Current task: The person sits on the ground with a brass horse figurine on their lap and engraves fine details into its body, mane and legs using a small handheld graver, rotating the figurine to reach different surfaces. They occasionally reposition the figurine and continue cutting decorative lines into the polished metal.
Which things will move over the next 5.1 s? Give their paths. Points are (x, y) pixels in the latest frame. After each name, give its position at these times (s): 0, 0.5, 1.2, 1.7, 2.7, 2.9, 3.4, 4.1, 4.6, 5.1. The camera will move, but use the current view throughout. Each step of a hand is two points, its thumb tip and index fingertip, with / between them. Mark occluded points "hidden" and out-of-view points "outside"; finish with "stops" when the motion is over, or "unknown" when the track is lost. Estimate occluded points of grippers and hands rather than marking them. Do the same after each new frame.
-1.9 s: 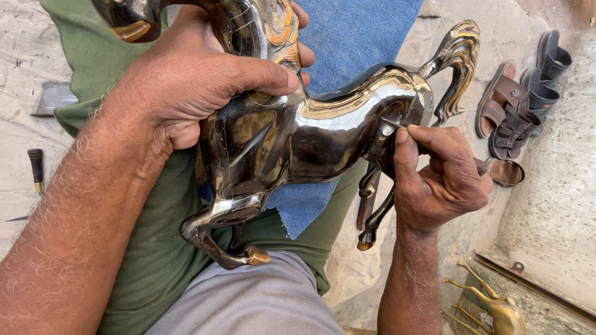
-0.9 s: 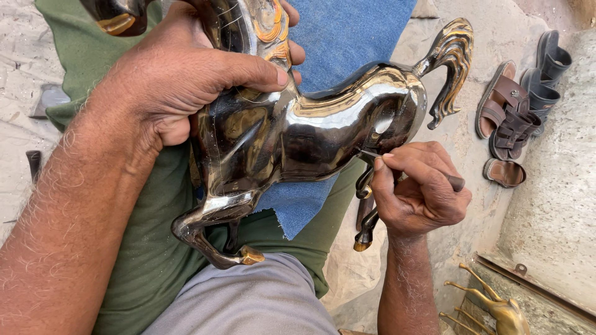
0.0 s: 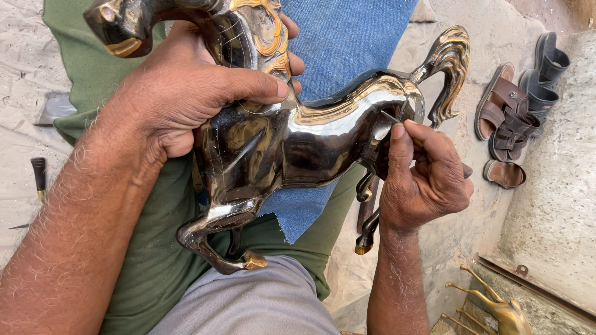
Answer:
wooden-handled graver: (421, 144) (419, 142) (412, 153) (409, 159) (448, 134) (448, 133) (445, 130) (439, 144) (433, 144) (431, 153)
left hand: (283, 95)/(289, 36) (278, 95)/(283, 34) (278, 86)/(282, 34) (278, 86)/(281, 43) (279, 85)/(283, 30) (283, 84)/(283, 34) (285, 86)/(284, 33) (284, 87)/(285, 34) (283, 87)/(283, 41) (282, 86)/(289, 53)
right hand: (405, 128)/(410, 128) (396, 126)/(405, 128) (388, 140)/(397, 144) (385, 149)/(393, 152) (416, 125)/(433, 125) (411, 119)/(431, 117) (413, 114)/(425, 116) (409, 122)/(419, 126) (403, 124)/(414, 129) (398, 136)/(407, 138)

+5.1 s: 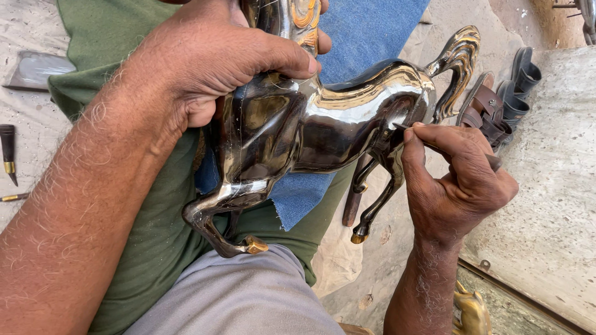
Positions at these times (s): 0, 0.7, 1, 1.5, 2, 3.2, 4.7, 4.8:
dark polished brass horse figurine: (309, 128) (309, 128) (309, 126) (307, 123) (305, 123) (311, 125) (318, 137) (319, 138)
wooden-handled graver: (441, 147) (424, 164) (452, 141) (475, 108) (472, 106) (450, 152) (430, 154) (429, 155)
left hand: (308, 68)/(315, 35) (307, 68)/(314, 34) (311, 62)/(318, 35) (328, 45)/(329, 45) (323, 48)/(327, 38) (316, 52)/(321, 40) (317, 78)/(318, 21) (317, 79)/(318, 20)
right hand: (410, 130)/(420, 131) (394, 150)/(404, 150) (421, 128)/(431, 127) (430, 110)/(446, 107) (425, 108)/(441, 103) (436, 142)/(448, 142) (422, 136)/(432, 134) (421, 137)/(431, 134)

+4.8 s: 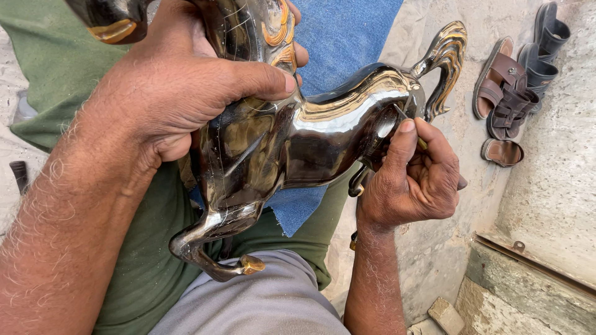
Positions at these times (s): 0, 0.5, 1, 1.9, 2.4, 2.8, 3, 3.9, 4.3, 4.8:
dark polished brass horse figurine: (298, 144) (298, 144) (297, 144) (298, 144) (298, 143) (296, 144) (295, 142) (288, 140) (293, 132) (285, 128)
wooden-handled graver: (423, 144) (422, 144) (421, 145) (457, 128) (455, 129) (469, 246) (462, 248) (439, 254) (391, 228) (426, 206)
left hand: (287, 87)/(281, 27) (288, 87)/(282, 29) (288, 88)/(282, 29) (286, 85)/(283, 29) (286, 85)/(281, 32) (285, 85)/(279, 34) (279, 83)/(277, 29) (270, 79)/(272, 18) (272, 82)/(275, 27) (241, 29)/(259, 7)
right hand: (413, 126)/(423, 123) (410, 125)/(421, 121) (407, 126)/(420, 123) (424, 116)/(440, 118) (417, 115)/(431, 117) (455, 232)/(452, 240) (442, 281)/(451, 290) (407, 231)/(451, 246) (381, 206)/(388, 219) (396, 213)/(438, 198)

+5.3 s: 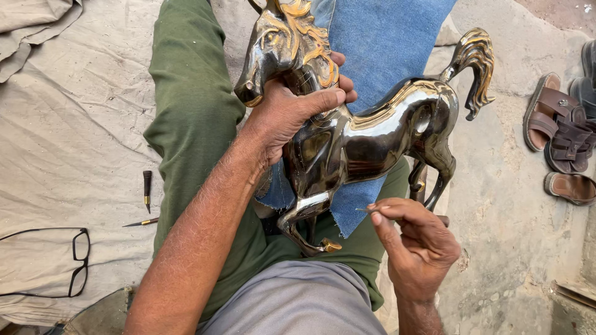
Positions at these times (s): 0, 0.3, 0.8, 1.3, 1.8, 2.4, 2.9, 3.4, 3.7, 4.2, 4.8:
dark polished brass horse figurine: (356, 144) (358, 140) (361, 137) (353, 76) (390, 83) (351, 131) (389, 111) (388, 131) (379, 132) (379, 137) (378, 137)
wooden-handled graver: (400, 214) (416, 181) (519, 156) (514, 121) (585, 209) (455, 188) (509, 102) (523, 96) (508, 94) (494, 130) (480, 194)
left hand: (341, 96)/(339, 61) (335, 95)/(335, 59) (339, 96)/(339, 62) (312, 30)/(311, 2) (460, 126)/(510, 88) (395, 72)/(411, 29) (308, 92)/(301, 98) (284, 113)/(291, 111) (275, 115)/(271, 112) (272, 107)/(271, 109) (276, 121)/(268, 115)
right hand: (380, 218)/(389, 208) (394, 183)/(405, 173) (473, 159)/(509, 154) (491, 90)/(508, 111) outside/(577, 203) (448, 169)/(454, 183) (499, 78)/(509, 91) (506, 70)/(518, 83) (489, 74)/(499, 86) (488, 106)/(486, 116) (461, 165)/(478, 166)

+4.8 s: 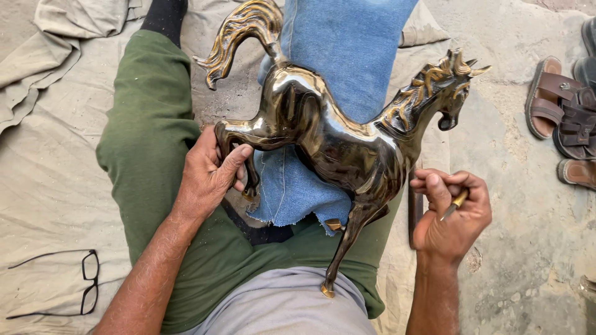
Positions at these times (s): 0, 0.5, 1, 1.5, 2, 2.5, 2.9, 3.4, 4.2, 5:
dark polished brass horse figurine: (349, 154) (348, 150) (348, 152) (351, 154) (348, 155) (349, 153) (345, 157) (360, 149) (335, 139) (336, 148)
wooden-handled graver: (456, 202) (413, 172) (408, 175) (457, 171) (411, 141) (409, 142) (403, 154) (445, 150) (439, 150) (446, 133)
left hand: (247, 148)/(241, 142) (255, 156)/(247, 146) (259, 157)/(249, 143) (253, 156)/(246, 144) (255, 150)/(248, 141) (261, 148)/(256, 140) (259, 146)/(254, 138) (265, 147)/(261, 137) (285, 235)/(278, 209) (276, 78)/(277, 55)
right hand: (435, 174)/(452, 174) (417, 171)/(431, 153) (405, 174)/(416, 169) (446, 170)/(461, 164) (394, 140)/(406, 131) (397, 139)/(409, 132) (396, 152)/(407, 148) (421, 144)/(441, 137) (413, 142)/(431, 141) (410, 154)/(447, 112)

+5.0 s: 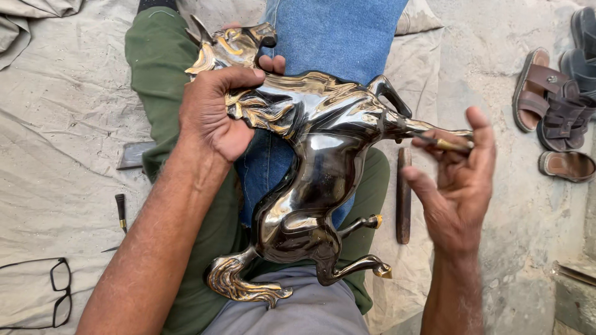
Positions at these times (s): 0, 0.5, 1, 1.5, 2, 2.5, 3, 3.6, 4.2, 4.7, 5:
wooden-handled graver: (443, 144) (384, 166) (391, 162) (392, 161) (386, 188) (368, 231) (411, 154) (411, 155) (413, 172) (400, 173) (401, 175)
left hand: (256, 75)/(258, 48) (259, 89)/(239, 28) (268, 83)/(264, 58) (266, 82)/(262, 63) (266, 82)/(264, 67) (264, 82)/(262, 64) (257, 82)/(260, 65) (257, 88)/(259, 68) stops
right hand: (403, 165)/(445, 121) (367, 162)/(385, 154) (372, 153)/(382, 145) (370, 153)/(381, 145) (364, 181)/(372, 178) (351, 216)/(357, 216) (377, 149)/(392, 148) (377, 149)/(387, 148) (388, 162)/(399, 161) (381, 165)/(393, 162) (382, 169)/(392, 168)

